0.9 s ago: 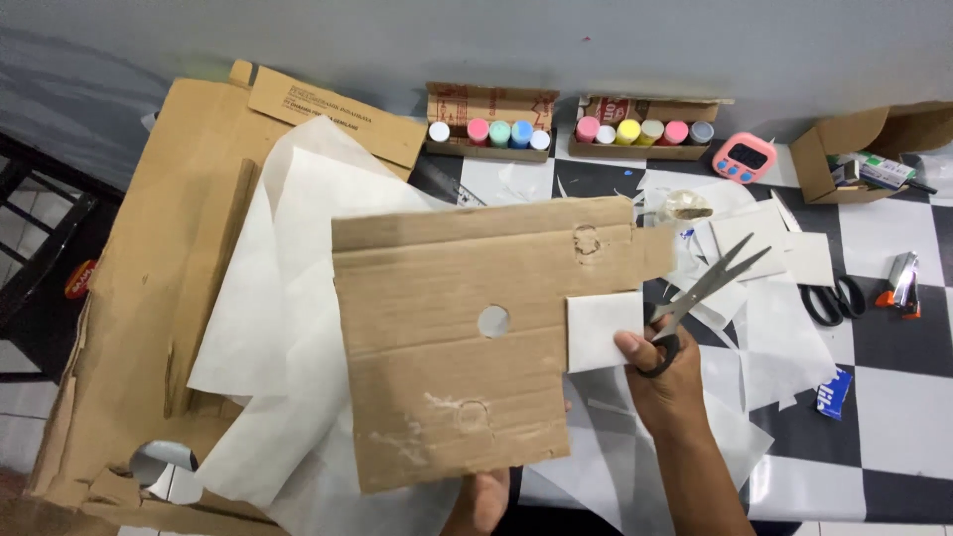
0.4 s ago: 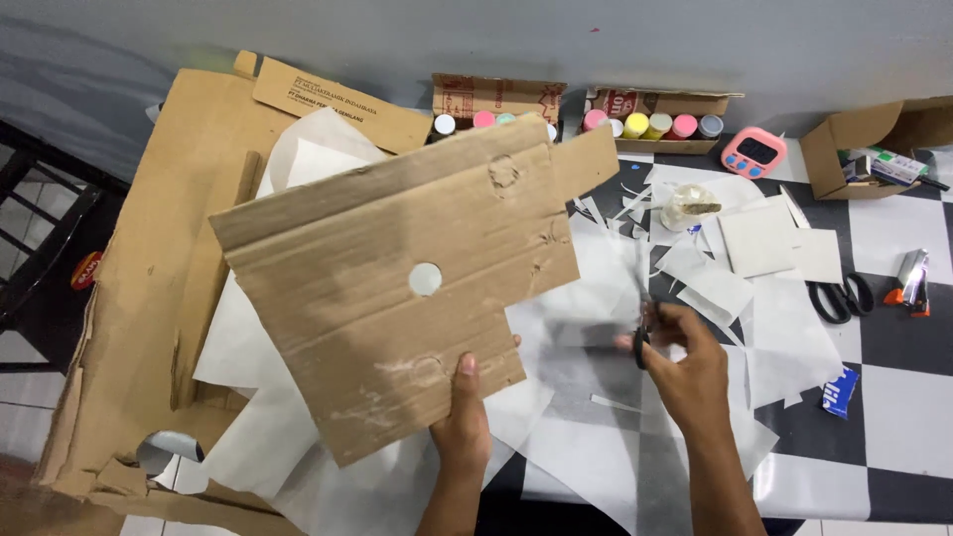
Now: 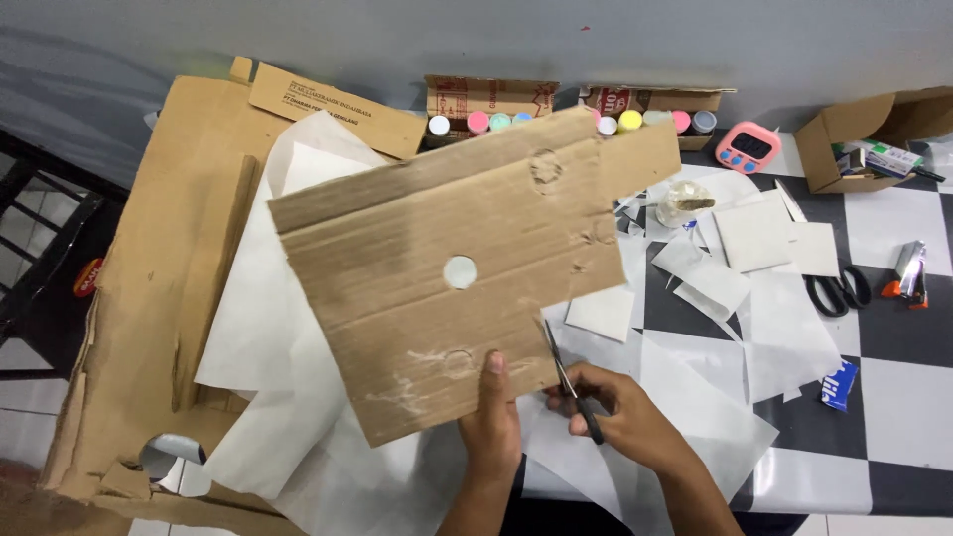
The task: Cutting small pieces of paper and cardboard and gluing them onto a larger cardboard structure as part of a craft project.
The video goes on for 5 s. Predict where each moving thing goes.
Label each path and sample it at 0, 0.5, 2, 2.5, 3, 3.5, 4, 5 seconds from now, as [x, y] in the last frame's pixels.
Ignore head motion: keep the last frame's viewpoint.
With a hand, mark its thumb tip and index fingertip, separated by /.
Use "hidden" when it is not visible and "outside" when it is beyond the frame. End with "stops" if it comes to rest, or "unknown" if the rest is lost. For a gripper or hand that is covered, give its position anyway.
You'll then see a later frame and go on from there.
cardboard sheet with a round hole: [450, 274] [483, 292] [486, 300] [487, 306] [479, 308] [479, 311] [484, 313] [475, 320]
black-handled scissors: [569, 384] [579, 368] [575, 372] [577, 371] [569, 371] stops
left hand: [491, 360]/[472, 330] [523, 378]/[507, 343] [522, 385]/[540, 378] [525, 390]/[534, 374] [516, 394]/[524, 375] [517, 396]/[525, 375] [520, 397]/[514, 365] [517, 401]/[504, 372]
right hand: [561, 423]/[545, 390] [581, 408]/[553, 383] [555, 399]/[565, 412] [555, 395]/[568, 415] [550, 399]/[562, 420] [552, 402]/[561, 419] [552, 405]/[560, 418] [549, 398]/[568, 419]

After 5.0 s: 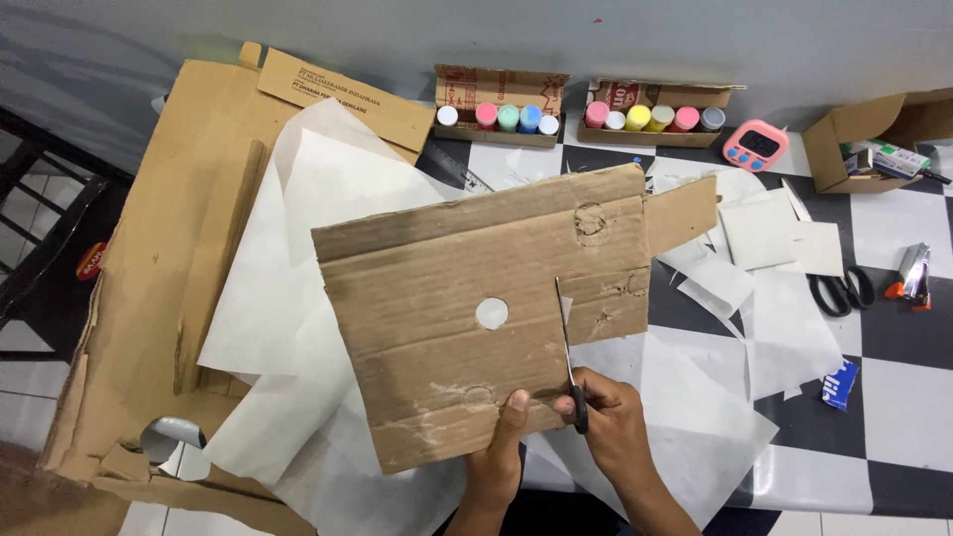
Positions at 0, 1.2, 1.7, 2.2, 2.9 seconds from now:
cardboard sheet with a round hole: [479, 314] [392, 239] [365, 237] [332, 212] [270, 243]
black-handled scissors: [569, 366] [628, 335] [697, 326] [689, 326] [683, 325]
left hand: [520, 396]/[507, 367] [400, 318]/[365, 290] [332, 297]/[331, 305] [308, 303]/[292, 281] [264, 339]/[188, 349]
right hand: [552, 394]/[569, 416] [615, 366]/[612, 367] [691, 361]/[717, 333] [691, 361]/[699, 326] [686, 361]/[688, 332]

